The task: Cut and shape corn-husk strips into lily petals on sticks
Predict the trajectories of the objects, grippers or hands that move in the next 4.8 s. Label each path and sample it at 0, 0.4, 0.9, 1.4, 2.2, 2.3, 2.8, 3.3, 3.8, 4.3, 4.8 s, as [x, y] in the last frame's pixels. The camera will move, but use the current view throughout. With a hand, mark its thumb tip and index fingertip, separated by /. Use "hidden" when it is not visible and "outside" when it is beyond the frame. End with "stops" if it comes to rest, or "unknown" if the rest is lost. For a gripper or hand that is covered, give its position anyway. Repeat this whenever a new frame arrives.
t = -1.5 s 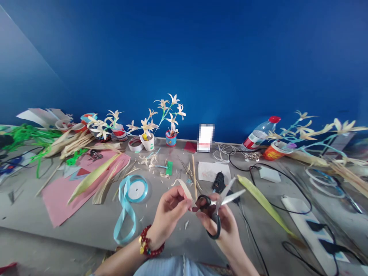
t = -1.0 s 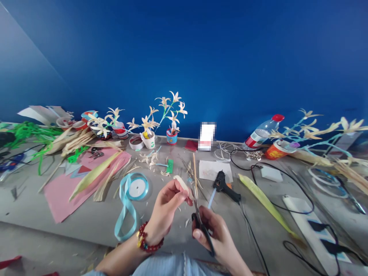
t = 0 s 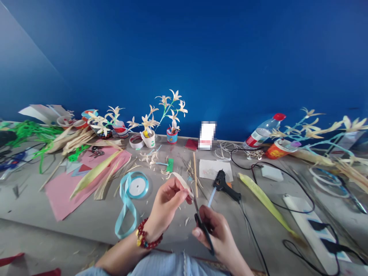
pale corn-husk petal piece: [182, 182] [183, 182] [189, 184] [189, 182] [190, 182] [190, 182] [196, 190] [196, 188] [187, 194] [187, 194] [186, 190]
left hand: [188, 189]/[185, 195] [189, 191]/[189, 197] [188, 198]/[190, 204] [189, 199]/[189, 204] [191, 198]/[189, 205] [191, 197]/[189, 204] [186, 193]/[185, 197] [188, 190]/[186, 194] [187, 192]/[183, 193] stops
right hand: [193, 231]/[204, 230] [200, 228]/[201, 228] [200, 236]/[202, 232] [197, 232]/[203, 230] [198, 231]/[205, 230] [198, 231]/[206, 231] [199, 230]/[209, 232] [196, 229]/[204, 231] [198, 233]/[203, 234] stops

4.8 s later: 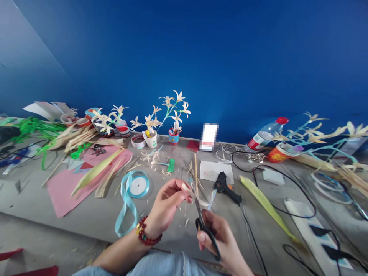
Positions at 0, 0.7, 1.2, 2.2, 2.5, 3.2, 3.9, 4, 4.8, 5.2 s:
black-handled scissors: [201, 220] [202, 220] [203, 222] [206, 223] [214, 215] [217, 209] [219, 206] [209, 214] [202, 233] [202, 233]
pale corn-husk petal piece: [187, 190] [188, 189] [187, 189] [187, 188] [187, 190] [192, 198] [189, 202] [189, 198] [192, 205] [192, 206]
left hand: [188, 191]/[186, 192] [189, 189]/[186, 192] [187, 191]/[185, 192] [189, 193]/[185, 195] [190, 194]/[187, 196] [194, 200]/[190, 201] [185, 203]/[191, 203] [184, 199]/[186, 203] [187, 206]/[189, 210] [186, 206]/[189, 211]
right hand: [199, 233]/[204, 234] [201, 234]/[204, 235] [199, 235]/[207, 235] [203, 236]/[210, 237] [208, 228]/[201, 224] [199, 212]/[203, 205] [203, 207]/[205, 207] [200, 220]/[208, 226] [198, 223]/[200, 218] [199, 210]/[197, 213]

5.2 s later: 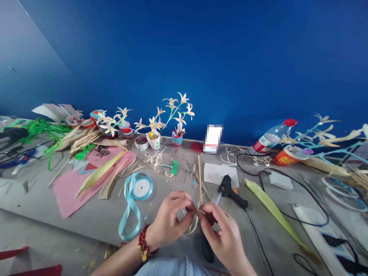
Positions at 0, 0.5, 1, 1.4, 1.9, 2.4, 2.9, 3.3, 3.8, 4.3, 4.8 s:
pale corn-husk petal piece: [197, 210] [197, 210] [204, 208] [206, 207] [203, 205] [204, 213] [197, 214] [198, 218] [202, 214] [197, 210] [199, 206]
left hand: [190, 210]/[194, 215] [191, 210]/[197, 213] [199, 210]/[203, 204] [186, 195]/[189, 200] [197, 205]/[202, 207] [196, 214]/[206, 214] [200, 213]/[196, 215] [198, 214]/[193, 217] [195, 208]/[191, 213] [192, 203]/[187, 212] [191, 210]/[199, 206]
right hand: [204, 215]/[202, 219] [205, 213]/[200, 220] [213, 210]/[210, 217] [213, 212]/[210, 217] [210, 211]/[206, 216] [209, 208]/[208, 217] [201, 214]/[201, 218] [201, 217]/[205, 218] [214, 215]/[212, 215] [208, 216]/[211, 210] [206, 211]/[201, 216]

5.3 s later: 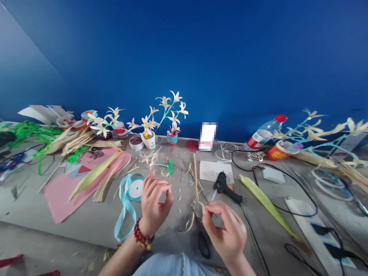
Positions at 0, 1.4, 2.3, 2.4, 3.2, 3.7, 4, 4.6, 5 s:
pale corn-husk petal piece: [202, 206] [195, 204] [193, 205] [194, 205] [195, 211] [194, 211] [192, 215] [186, 202] [184, 200]
left hand: [171, 192]/[177, 192] [189, 205]/[190, 211] [187, 207]/[185, 217] [186, 208]/[186, 217] [181, 207]/[193, 201] [190, 206]/[186, 211] [189, 213]/[186, 218] [180, 205]/[178, 205] [177, 201]/[175, 201]
right hand: [206, 207]/[206, 214] [203, 203]/[201, 212] [200, 206]/[199, 214] [201, 206]/[200, 215] [200, 211]/[201, 218] [217, 198]/[207, 207] [199, 212]/[199, 220] [200, 172]/[201, 175] [194, 164]/[196, 167]

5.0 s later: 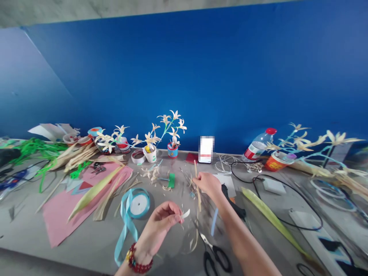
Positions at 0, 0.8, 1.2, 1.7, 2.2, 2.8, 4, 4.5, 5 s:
pale corn-husk petal piece: [186, 214] [195, 211] [195, 215] [194, 229] [193, 215] [194, 224] [198, 211] [198, 224] [199, 232]
wooden stick: [198, 186] [190, 205] [188, 210] [191, 215] [232, 211] [189, 213] [209, 200] [205, 203] [205, 206]
left hand: [180, 215]/[177, 216] [191, 215]/[187, 215] [192, 219]/[189, 221] [193, 228]/[188, 230] [190, 220]/[186, 221] [193, 222]/[190, 224] [193, 217]/[195, 218] [196, 225]/[193, 227] [196, 235]/[191, 235]
right hand: [194, 177]/[197, 180] [196, 217]/[197, 229] [193, 217]/[197, 238] [198, 226]/[203, 252] [221, 222]/[218, 253] [196, 218]/[203, 246] [200, 214]/[203, 220] [198, 224]/[201, 226] [202, 229]/[204, 231]

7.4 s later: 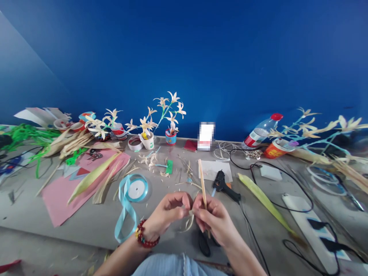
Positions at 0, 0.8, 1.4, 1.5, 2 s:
pale corn-husk petal piece: [191, 212] [193, 210] [197, 209] [197, 209] [203, 210]
wooden stick: [204, 192] [213, 194] [218, 190] [217, 190] [220, 192]
left hand: [189, 212]/[185, 213] [195, 213]/[190, 212] [190, 209]/[192, 207] [195, 210]/[193, 210] [183, 202]/[186, 205]
right hand: [192, 206]/[197, 213] [198, 205]/[202, 214] [205, 200]/[207, 206] [203, 203]/[206, 209] [211, 200]/[212, 208]

